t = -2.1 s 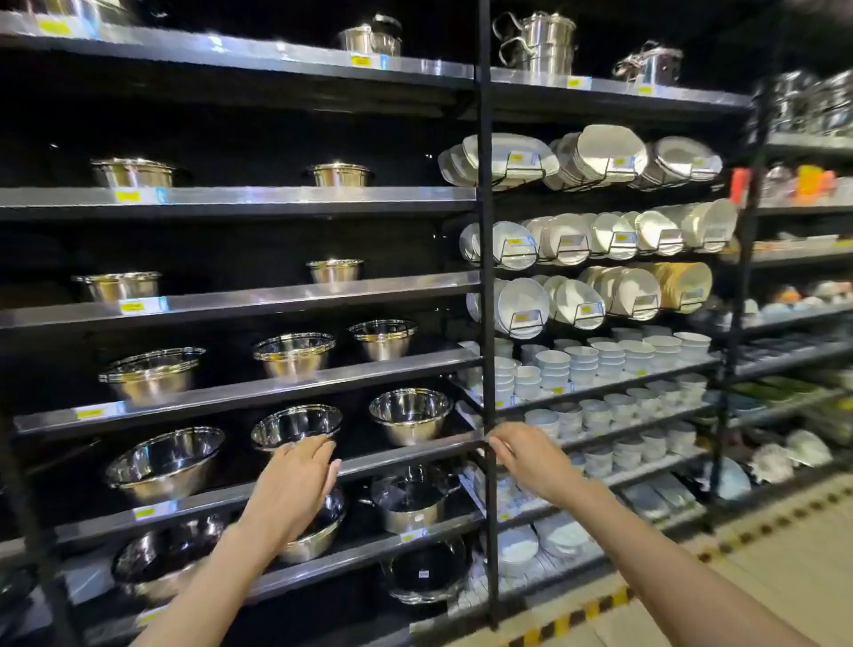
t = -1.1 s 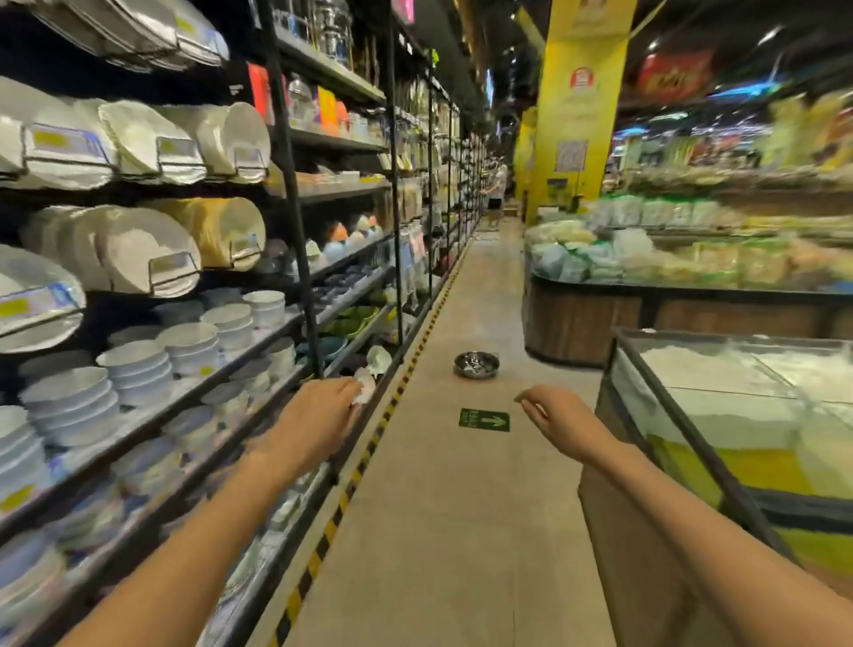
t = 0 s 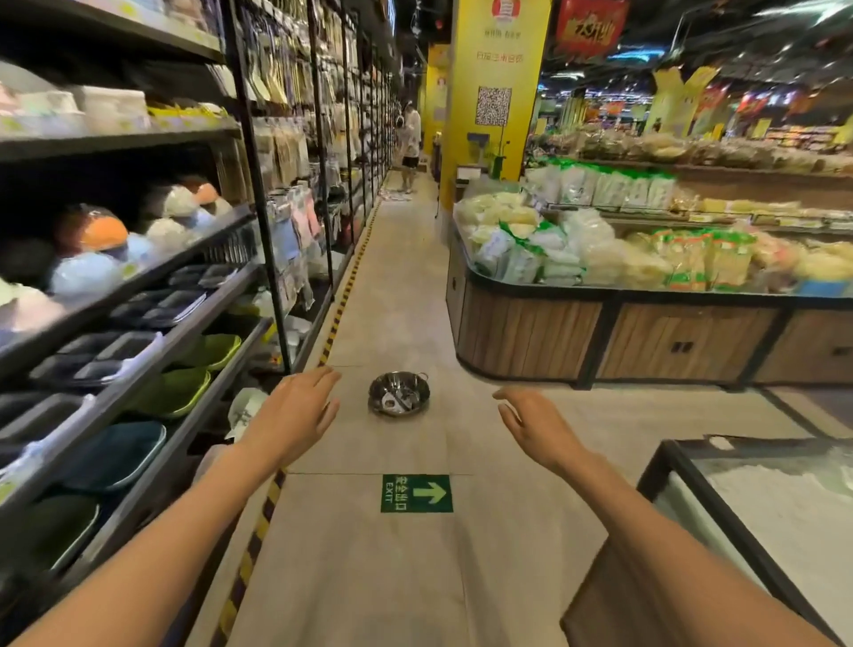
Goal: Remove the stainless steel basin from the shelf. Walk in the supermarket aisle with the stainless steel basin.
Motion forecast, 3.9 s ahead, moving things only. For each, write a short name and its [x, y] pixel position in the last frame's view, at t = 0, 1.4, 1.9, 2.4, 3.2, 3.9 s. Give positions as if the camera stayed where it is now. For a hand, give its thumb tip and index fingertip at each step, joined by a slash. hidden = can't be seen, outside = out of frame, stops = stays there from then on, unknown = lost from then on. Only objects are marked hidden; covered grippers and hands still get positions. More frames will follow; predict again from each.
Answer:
stainless steel divided basin with two handles: [399, 394] [399, 394] [399, 394] [397, 395] [395, 373] [389, 263]
left hand: [340, 400]/[341, 368] [363, 294]/[361, 292] [371, 376]/[368, 370] [375, 384]/[375, 383] [371, 372]/[371, 360] [356, 267]/[352, 250]
right hand: [500, 403]/[494, 395] [430, 307]/[429, 308] [424, 377]/[426, 374] [423, 391]/[424, 388] [419, 373]/[421, 363] [421, 266]/[426, 250]

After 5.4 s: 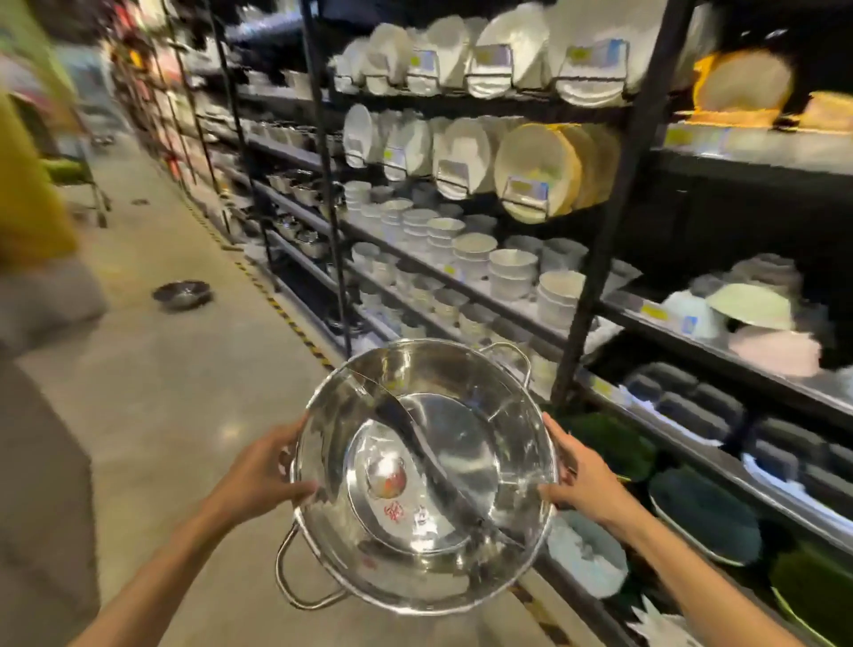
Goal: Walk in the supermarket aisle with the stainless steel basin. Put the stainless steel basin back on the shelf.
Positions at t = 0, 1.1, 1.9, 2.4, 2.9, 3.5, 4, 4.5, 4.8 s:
stainless steel divided basin with two handles: [424, 476] [183, 281] [139, 212] [139, 188] [145, 176] [204, 176] [239, 228] [266, 268] [286, 281]
left hand: [317, 490]/[319, 411] [129, 334]/[100, 297] [104, 250]/[95, 230] [118, 225]/[112, 209] [135, 211]/[140, 199] [205, 207]/[218, 199] unknown
right hand: [535, 494]/[541, 414] [269, 299]/[257, 268] [207, 236]/[207, 218] [202, 219]/[202, 204] [204, 217]/[214, 206] [235, 220]/[257, 217] unknown

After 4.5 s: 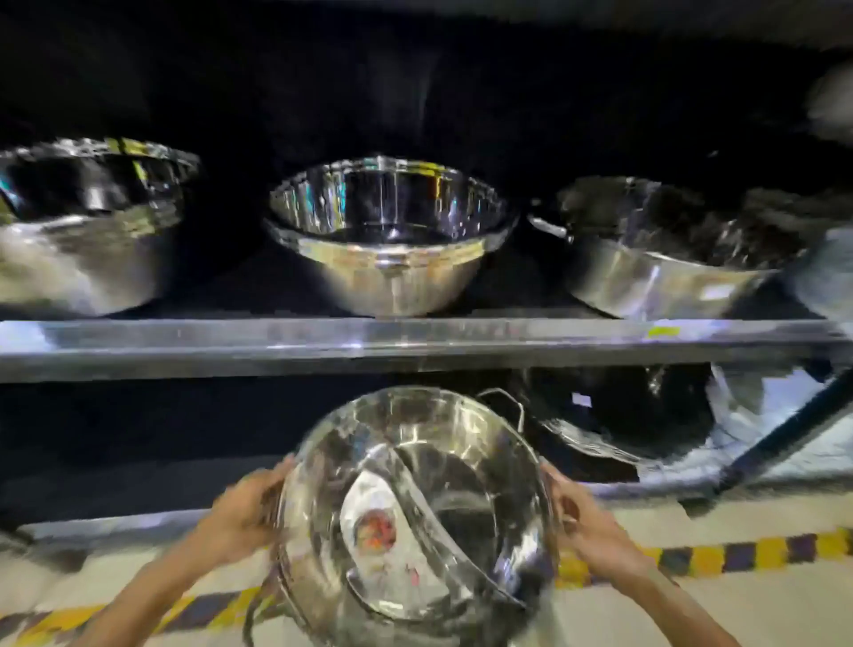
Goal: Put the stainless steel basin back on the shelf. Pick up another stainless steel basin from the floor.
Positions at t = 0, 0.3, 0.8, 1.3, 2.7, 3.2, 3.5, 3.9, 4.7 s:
stainless steel divided basin with two handles: [417, 524] [407, 457] [406, 417] [404, 406] [361, 422] stops
left hand: [296, 539]/[294, 463] [317, 462]/[318, 431] [331, 417]/[330, 390] [334, 414]/[329, 386] unknown
right hand: [536, 539]/[538, 467] [508, 469]/[513, 410] [485, 428]/[494, 389] [479, 392]/[485, 385] outside unknown

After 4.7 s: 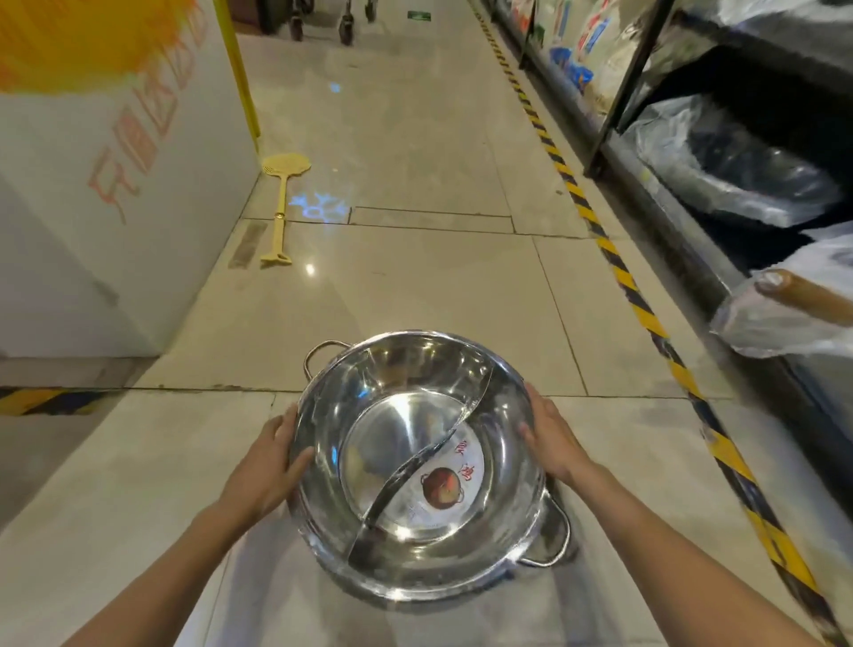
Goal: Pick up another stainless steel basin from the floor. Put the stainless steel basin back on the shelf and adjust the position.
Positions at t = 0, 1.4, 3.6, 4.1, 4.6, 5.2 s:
stainless steel divided basin with two handles: [416, 464] hidden outside outside outside outside
left hand: [318, 446]/[296, 399] outside unknown

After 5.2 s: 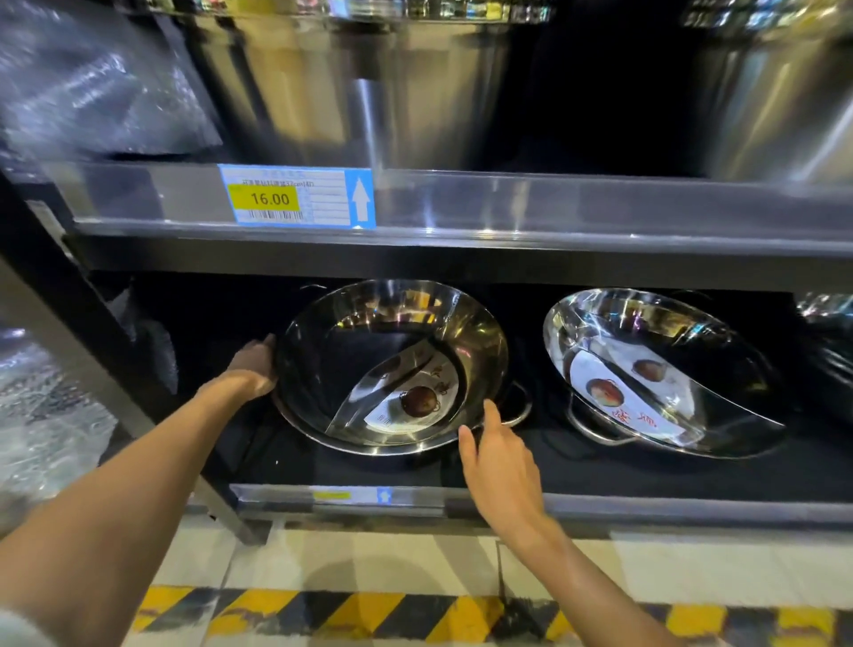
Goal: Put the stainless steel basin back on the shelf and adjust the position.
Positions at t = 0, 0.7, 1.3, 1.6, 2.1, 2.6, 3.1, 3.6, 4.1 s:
left hand: [283, 358]/[272, 331] [292, 377]/[266, 346] [289, 398]/[266, 362] [289, 398]/[263, 362] [289, 397]/[263, 358] [296, 402]/[259, 362] [292, 402]/[262, 367] [670, 454]/[597, 403] [722, 439]/[624, 421]
right hand: [465, 419]/[488, 387] [479, 417]/[503, 401] [492, 393]/[516, 351] [480, 404]/[514, 351] [472, 400]/[505, 345] [467, 407]/[508, 346] [470, 402]/[501, 349] [802, 400]/[809, 376] [772, 370]/[781, 344]

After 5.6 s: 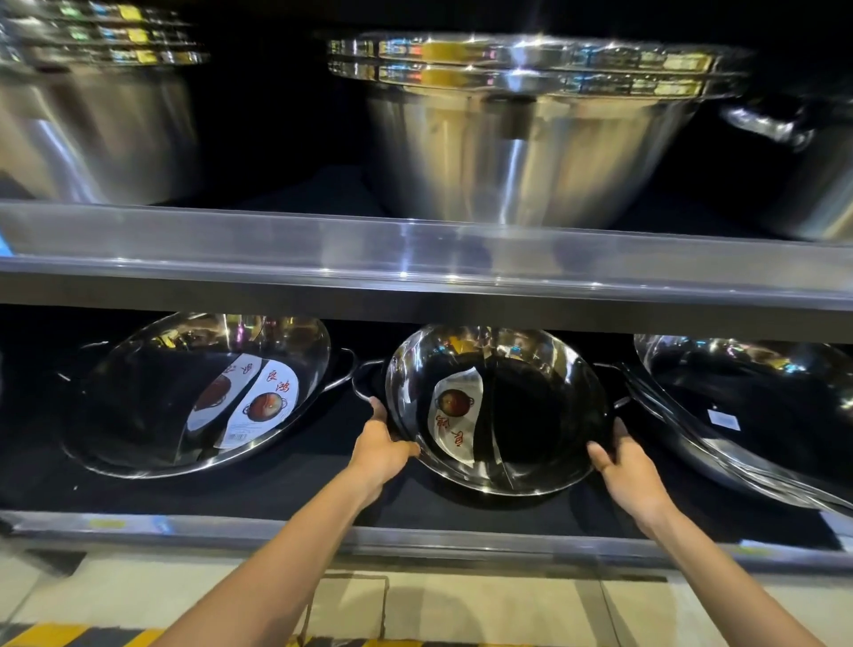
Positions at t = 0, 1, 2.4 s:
left hand: [418, 451]/[373, 395] [406, 430]/[374, 376] [435, 452]/[401, 381]
right hand: [592, 446]/[602, 419] [575, 443]/[586, 422] [576, 462]/[592, 393]

